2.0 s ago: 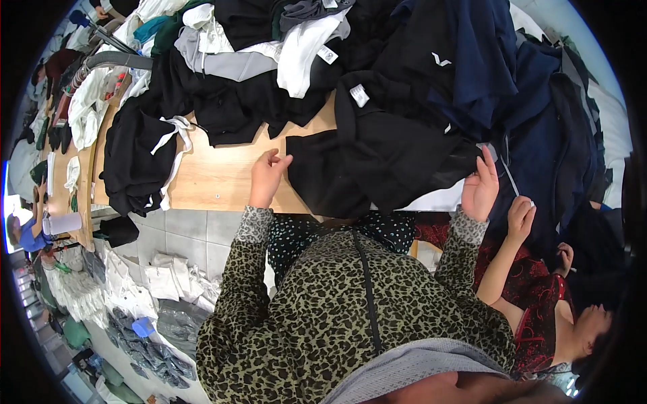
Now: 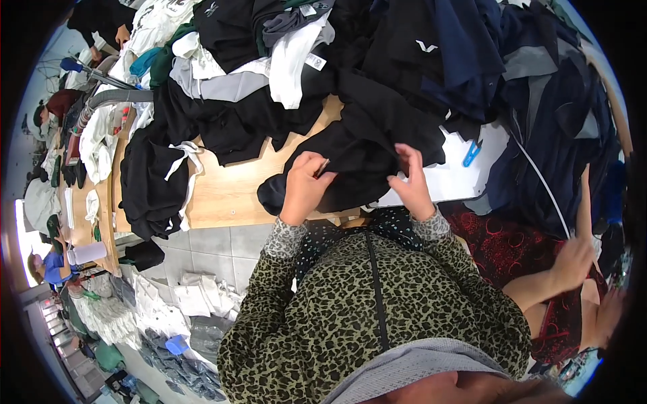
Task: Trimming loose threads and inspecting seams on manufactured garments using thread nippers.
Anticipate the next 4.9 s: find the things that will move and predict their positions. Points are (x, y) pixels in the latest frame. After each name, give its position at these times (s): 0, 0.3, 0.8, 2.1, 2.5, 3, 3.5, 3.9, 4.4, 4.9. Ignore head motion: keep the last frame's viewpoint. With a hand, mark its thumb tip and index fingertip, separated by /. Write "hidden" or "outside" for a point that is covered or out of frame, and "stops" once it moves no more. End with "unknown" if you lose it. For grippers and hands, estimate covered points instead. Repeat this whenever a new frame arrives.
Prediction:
black trousers: (359, 146) (358, 146) (363, 152) (367, 148) (367, 142) (364, 155) (362, 150) (367, 135) stops
red thread nippers: (321, 169) (314, 171) (301, 176) (302, 177) (319, 184) (278, 173) (278, 149) (304, 151) (341, 156) (339, 157)
left hand: (334, 175)/(328, 166) (336, 184)/(324, 177) (326, 184)/(316, 182) (311, 178)/(302, 168) (325, 170)/(326, 157) (290, 168)/(296, 169) (293, 144)/(300, 141) (379, 174)/(377, 150) (357, 159)/(357, 161) (359, 166)/(357, 164)
right hand: (390, 175)/(395, 146) (367, 161)/(365, 165) (394, 151)/(384, 160) (407, 168)/(406, 156) (416, 169)/(417, 146) (432, 149)/(414, 153) (422, 157)/(410, 136) (414, 150)/(412, 138) (380, 163)/(369, 128) (392, 158)/(386, 128)

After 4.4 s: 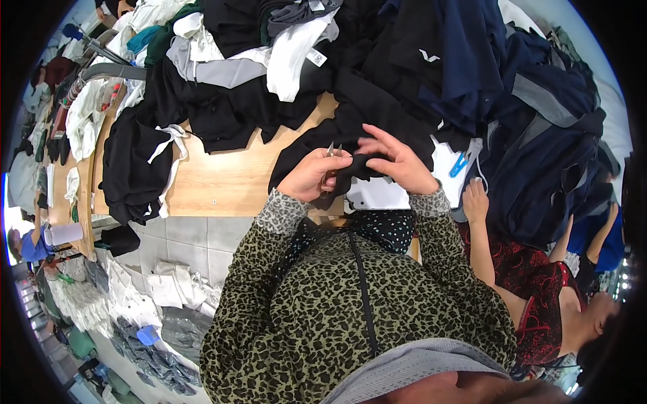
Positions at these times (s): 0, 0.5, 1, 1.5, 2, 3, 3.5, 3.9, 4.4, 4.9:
black trousers: (356, 131) (358, 133) (360, 132) (358, 135) (357, 132) (355, 143) (353, 147) (344, 151) (336, 140) (370, 120)
red thread nippers: (333, 154) (330, 155) (337, 153) (337, 164) (346, 162) (336, 211) (337, 217) (276, 208) (185, 193) (145, 119)
left hand: (349, 158)/(348, 160) (350, 165)/(348, 163) (358, 161)/(355, 159) (354, 168)/(354, 168) (357, 180)/(371, 158) (331, 198)/(344, 188) (333, 208)/(342, 200) (304, 234)/(306, 229) (192, 177)/(189, 172) (145, 94)/(142, 89)
right hand: (371, 165)/(363, 129) (384, 161)/(380, 130) (379, 184)/(377, 149) (368, 178)/(367, 159) (372, 192)/(368, 160) (389, 181)/(398, 158) (379, 194)/(388, 172) (389, 203)/(387, 193) (449, 135)/(444, 133) (528, 9)/(517, 4)

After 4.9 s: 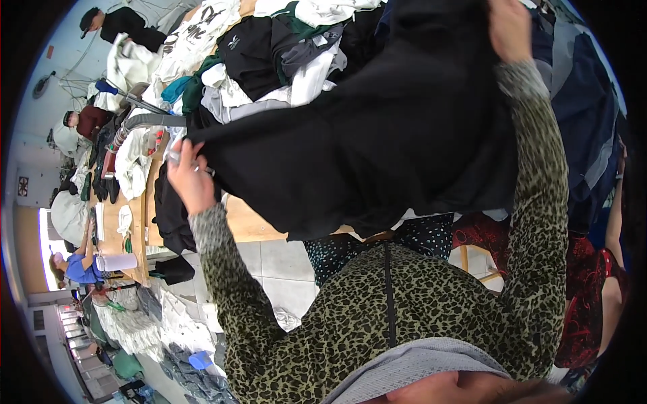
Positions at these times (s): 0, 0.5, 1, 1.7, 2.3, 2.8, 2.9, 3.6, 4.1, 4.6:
black trousers: (374, 136) (341, 171) (337, 176) (361, 163) (360, 169) (360, 167) (361, 163) (384, 187) (382, 189) (379, 193)
red thread nippers: (190, 163) hidden hidden (318, 198) (311, 201) (303, 201) (299, 197) hidden hidden hidden
left hand: (186, 142)/(183, 138) (330, 234)/(328, 226) (323, 240)/(320, 229) (327, 189)/(330, 192) (316, 190)/(319, 194) (309, 195)/(309, 194) (308, 191)/(306, 185) (354, 173)/(359, 164) (340, 182)/(340, 179) (301, 173)/(303, 173)
right hand: outside (400, 220)/(402, 223) (395, 204)/(386, 203) (429, 141)/(428, 145) (412, 195)/(416, 187) (411, 198)/(408, 187) (411, 195)/(411, 179) (430, 216)/(420, 202) (435, 215)/(431, 205) (444, 214)/(445, 208)

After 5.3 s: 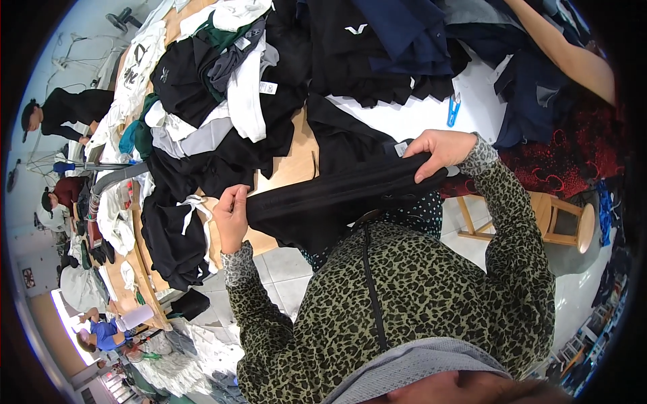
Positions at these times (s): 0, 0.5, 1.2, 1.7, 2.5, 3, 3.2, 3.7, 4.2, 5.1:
black trousers: (342, 177) (346, 158) (346, 173) (339, 174) (341, 166) (340, 163) (342, 162) (346, 159) stops
red thread nippers: hidden hidden hidden hidden (329, 202) (334, 193) (341, 193) (341, 193) (332, 182) (350, 187)
left hand: (242, 189)/(245, 189) (353, 200)/(351, 181) (351, 215)/(347, 192) (349, 215)/(347, 193) (358, 216)/(351, 194) (363, 209)/(350, 194) (365, 209)/(355, 193) (360, 187)/(359, 183) (353, 178)/(354, 175) (360, 186)/(353, 180)
right hand: (419, 183)/(404, 174) (370, 193)/(365, 191) (381, 189)/(377, 187) (384, 196)/(374, 170) (368, 208)/(364, 204) (374, 198)/(369, 194) (372, 194)/(363, 192) (372, 186)/(367, 181) stops

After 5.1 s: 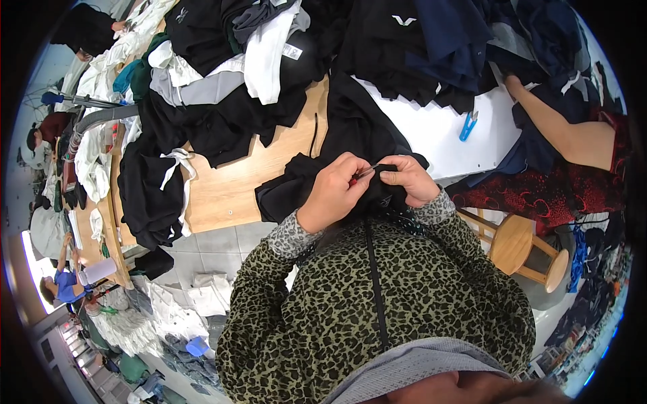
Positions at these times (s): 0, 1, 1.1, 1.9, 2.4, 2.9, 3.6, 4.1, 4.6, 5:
red thread nippers: (360, 175) (355, 174) (355, 174) (353, 178) (340, 165) (345, 163) (339, 171) (334, 179) (337, 170) (333, 172)
left hand: (371, 176)/(365, 168) (359, 187)/(355, 169) (358, 186)/(355, 169) (354, 188)/(353, 173) (363, 186)/(366, 149) (368, 194)/(367, 163) (358, 191)/(355, 175) (358, 188)/(350, 181) (358, 189)/(354, 181) (356, 181)/(357, 167)
right hand: (381, 176)/(374, 168) (384, 175)/(371, 167) (383, 176)/(371, 167) (380, 178)/(368, 168) (381, 180)/(375, 174) (390, 181)/(382, 161) (386, 187)/(384, 168) (379, 189)/(377, 167) (374, 193)/(373, 185) (372, 187)/(372, 184)

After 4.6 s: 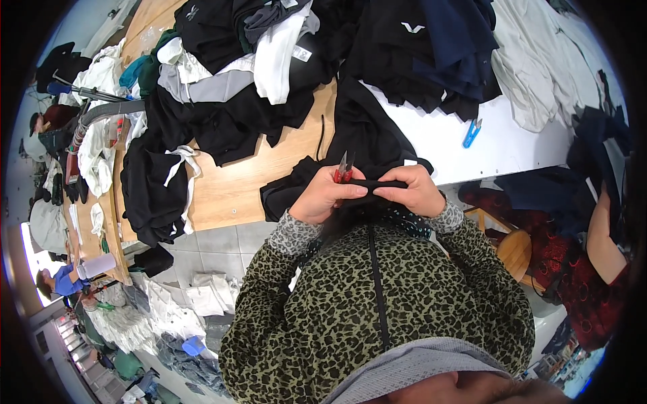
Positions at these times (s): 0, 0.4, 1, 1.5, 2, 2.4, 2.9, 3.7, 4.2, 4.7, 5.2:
red thread nippers: (344, 172) (340, 173) (357, 156) (362, 176) (366, 175) (345, 165) (356, 168) (361, 163) (372, 178) (358, 168) (367, 178)
left hand: (364, 191)/(360, 183) (361, 183)/(363, 169) (373, 171)/(371, 174) (371, 189)/(360, 165) (375, 188)/(364, 167) (369, 178)/(364, 150) (378, 184)/(373, 170) (374, 169)/(375, 171) (381, 176)/(380, 169) (374, 185)/(374, 176) (375, 177)/(377, 168)
right hand: (379, 195)/(379, 187) (377, 189)/(377, 186) (381, 187)/(382, 181) (388, 172)/(389, 166) (390, 174)/(391, 166) (389, 180)/(388, 170) (392, 178)/(385, 170) (389, 182)/(382, 171) (396, 166)/(387, 169) (393, 178)/(386, 175) (390, 167)/(382, 170)

